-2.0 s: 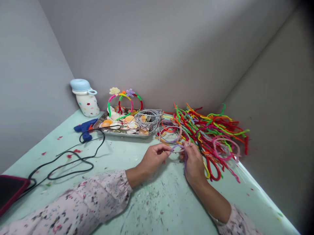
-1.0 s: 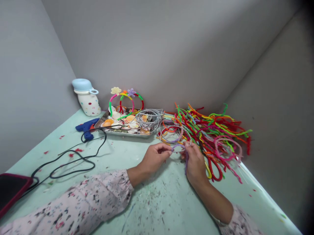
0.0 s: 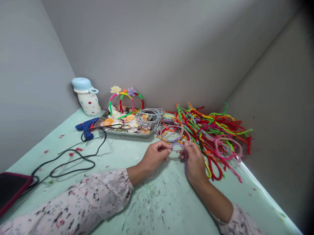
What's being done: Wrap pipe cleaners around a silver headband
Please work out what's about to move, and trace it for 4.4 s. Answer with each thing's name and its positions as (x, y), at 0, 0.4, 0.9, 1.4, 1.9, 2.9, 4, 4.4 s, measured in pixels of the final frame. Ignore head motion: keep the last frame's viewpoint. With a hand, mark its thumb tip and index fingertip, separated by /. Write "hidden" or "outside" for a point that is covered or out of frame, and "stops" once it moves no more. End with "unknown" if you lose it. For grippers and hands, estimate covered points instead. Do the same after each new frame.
silver headband: (176, 138) (176, 138) (176, 138) (175, 133) (172, 129) (177, 134) stops
light purple pipe cleaner: (186, 153) (186, 153) (186, 152) (182, 140) (182, 137) (187, 136) (182, 136) (181, 137)
right hand: (186, 142)/(183, 146) (186, 142)/(183, 145) (186, 142)/(184, 145) (188, 143)/(188, 142) (180, 155)/(181, 153) (178, 148)/(176, 150) (179, 145)/(178, 152) (179, 145)/(176, 151)

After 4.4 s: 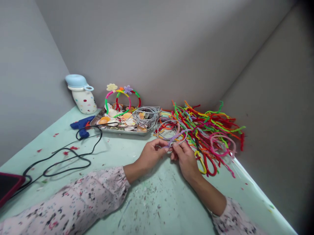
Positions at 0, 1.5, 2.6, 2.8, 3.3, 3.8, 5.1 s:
light purple pipe cleaner: (178, 135) (176, 136) (175, 136) (175, 136) (175, 137) (176, 136) (188, 145)
right hand: (175, 143)/(172, 149) (173, 143)/(171, 152) (173, 144)/(171, 151) (173, 144)/(171, 150) (173, 144)/(170, 152) (173, 143)/(171, 151) (168, 154)/(169, 137)

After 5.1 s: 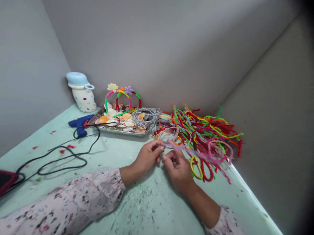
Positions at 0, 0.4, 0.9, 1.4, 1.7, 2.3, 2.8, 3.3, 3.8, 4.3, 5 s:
light purple pipe cleaner: (185, 149) (187, 153) (189, 153) (185, 165) (184, 167) (185, 169) (185, 169) (188, 169) (187, 166) (188, 170) (189, 172)
left hand: (166, 148)/(166, 147) (166, 149)/(167, 150) (164, 148)/(163, 150) (164, 148)/(163, 150) (165, 148)/(163, 148) (164, 148)/(163, 148) (165, 148)/(163, 148) (164, 148)/(163, 149) (164, 148)/(165, 147) (165, 148)/(163, 155) (166, 148)/(165, 154)
right hand: (165, 157)/(167, 140) (168, 151)/(166, 146) (166, 152)/(163, 151) (166, 152)/(165, 151) (166, 152)/(166, 151) (166, 153)/(166, 151) (167, 152)/(166, 152) (168, 153)/(166, 153) (169, 151)/(169, 149) (167, 153)/(167, 154) (169, 152)/(168, 151)

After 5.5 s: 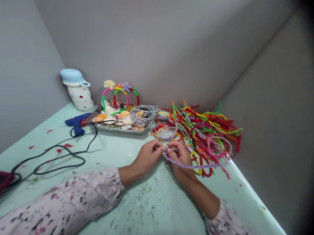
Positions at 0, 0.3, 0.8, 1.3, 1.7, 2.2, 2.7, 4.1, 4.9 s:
silver headband: (174, 138) (174, 139) (174, 139) (174, 140) (175, 140) (175, 140) (175, 141) (174, 144) (174, 146)
light purple pipe cleaner: (190, 167) (185, 169) (180, 184) (181, 185) (182, 185) (182, 186) (182, 187) (181, 189) (182, 190)
left hand: (166, 147)/(164, 151) (165, 147)/(164, 152) (164, 146)/(164, 151) (163, 146)/(165, 146) stops

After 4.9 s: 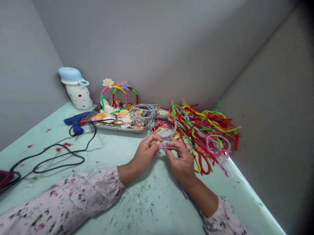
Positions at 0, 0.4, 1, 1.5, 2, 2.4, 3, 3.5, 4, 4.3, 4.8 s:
silver headband: (173, 144) (174, 144) (173, 142) (174, 140) (174, 136) (173, 137) (173, 139) (172, 139) stops
light purple pipe cleaner: (181, 187) (164, 148) (166, 151) (168, 147) (171, 140) (171, 138) (171, 138) (171, 137) (170, 137) (170, 139) (170, 140)
left hand: (161, 142)/(162, 142) (161, 141)/(162, 145) (159, 137)/(157, 147) (163, 141)/(163, 152) (163, 141)/(160, 152) (163, 140)/(161, 151) (163, 143)/(162, 148) (163, 142)/(163, 146) (163, 142)/(161, 147) (163, 144)/(161, 148) (165, 146)/(163, 149)
right hand: (167, 149)/(166, 144) (168, 149)/(166, 146) (169, 148)/(171, 141) (173, 148)/(173, 145) (171, 148)/(171, 147) (172, 145)/(172, 147) (171, 144)/(170, 149) (170, 144)/(168, 145) (166, 146)/(164, 142) (165, 147)/(164, 145) (166, 147)/(166, 146)

